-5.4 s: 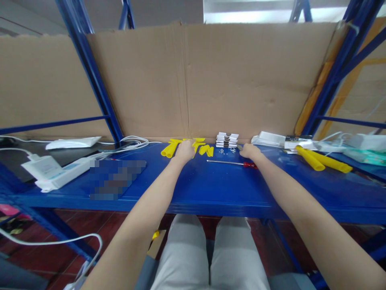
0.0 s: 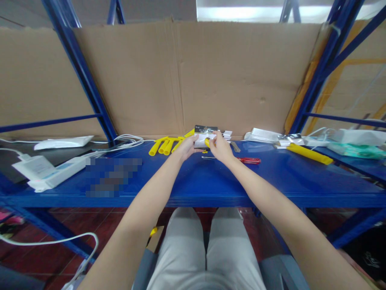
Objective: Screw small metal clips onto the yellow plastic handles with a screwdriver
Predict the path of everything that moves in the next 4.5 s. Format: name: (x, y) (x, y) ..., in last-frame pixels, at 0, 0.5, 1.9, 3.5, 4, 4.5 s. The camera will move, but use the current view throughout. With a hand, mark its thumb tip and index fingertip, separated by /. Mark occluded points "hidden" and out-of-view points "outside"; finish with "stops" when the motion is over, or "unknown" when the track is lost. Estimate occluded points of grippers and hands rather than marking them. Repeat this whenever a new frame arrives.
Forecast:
yellow plastic scraper handle: (207, 142) (210, 144) hidden (187, 140) stops

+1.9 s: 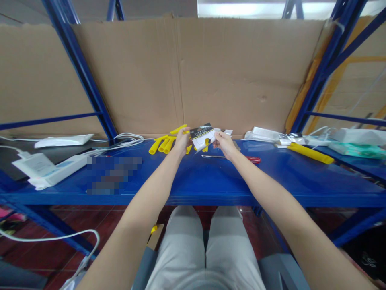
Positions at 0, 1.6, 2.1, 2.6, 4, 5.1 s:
yellow plastic scraper handle: hidden (187, 138) (183, 140) (185, 140) (192, 145) (196, 147)
black and white cardboard sleeve: (203, 136) (205, 135) (200, 136) (201, 137) (221, 123) (220, 130)
right hand: (212, 132)/(213, 137) (217, 135)/(213, 133) (206, 141)/(208, 137) (210, 139)/(207, 138) (230, 125)/(228, 123) (224, 132)/(223, 133)

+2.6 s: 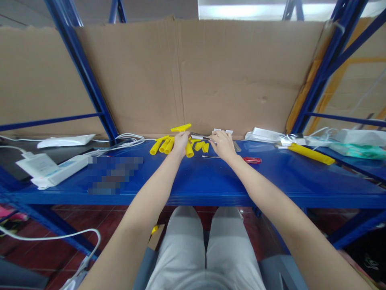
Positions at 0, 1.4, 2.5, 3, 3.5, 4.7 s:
yellow plastic scraper handle: (186, 140) (193, 145) (196, 148) (196, 147) (196, 148) (197, 154)
black and white cardboard sleeve: (201, 138) (221, 123) (220, 131) (219, 132) (220, 130) (223, 131)
left hand: (190, 132)/(189, 134) (196, 139)/(190, 132) (202, 141)/(195, 133) (201, 141)/(194, 133) (201, 143)/(193, 137) (206, 154)/(203, 141)
right hand: (210, 140)/(208, 139) (230, 125)/(228, 123) (225, 133)/(224, 134) (223, 136)/(222, 135) (222, 131)/(222, 129) (239, 150)/(237, 151)

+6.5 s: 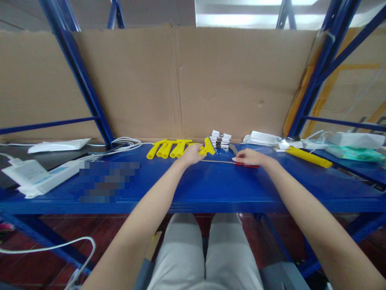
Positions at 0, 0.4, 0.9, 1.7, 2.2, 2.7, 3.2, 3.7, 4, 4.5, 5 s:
yellow plastic scraper handle: (195, 157) (194, 158) (185, 149) (182, 159) (181, 160) (182, 161) (182, 160) (182, 160) stops
red-handled screwdriver: (232, 163) (231, 162) (231, 161) (227, 151) (226, 152) (225, 152) (225, 153) (226, 152) (226, 151) stops
left hand: (203, 156)/(205, 148) (201, 156)/(205, 155) (194, 144)/(195, 142) (190, 154)/(190, 152) (192, 155)/(190, 154) (193, 155)/(192, 154) (194, 156)/(192, 153) (194, 154)/(192, 152) (193, 154)/(192, 152) (193, 151)/(192, 149) (194, 149)/(193, 150)
right hand: (232, 159)/(237, 164) (234, 166)/(235, 164) (234, 164)/(235, 163) (231, 154)/(232, 151) (229, 156)/(230, 153) (229, 156)/(230, 153) (229, 156)/(230, 153) (229, 156)/(231, 153) (229, 155)/(231, 152) (229, 152)/(231, 150) (230, 151)/(232, 149)

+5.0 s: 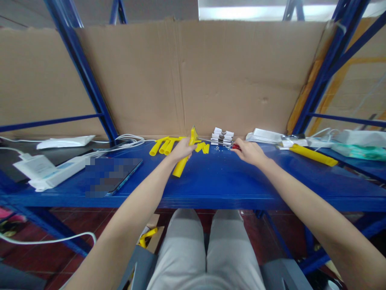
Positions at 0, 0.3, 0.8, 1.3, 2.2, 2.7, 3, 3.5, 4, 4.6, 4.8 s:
left hand: (196, 146)/(195, 147) (196, 145)/(194, 144) (193, 143)/(195, 141) (195, 143)/(196, 140) (193, 142)/(194, 133) (192, 141)/(192, 133) stops
right hand: (232, 148)/(235, 146) (234, 145)/(234, 144) (227, 145)/(230, 142) (230, 147)/(230, 146) (227, 152)/(227, 155) (225, 151)/(227, 156) (224, 153)/(228, 152) (224, 153)/(228, 152) (223, 154)/(227, 153) (223, 152)/(227, 154) (224, 151)/(226, 156)

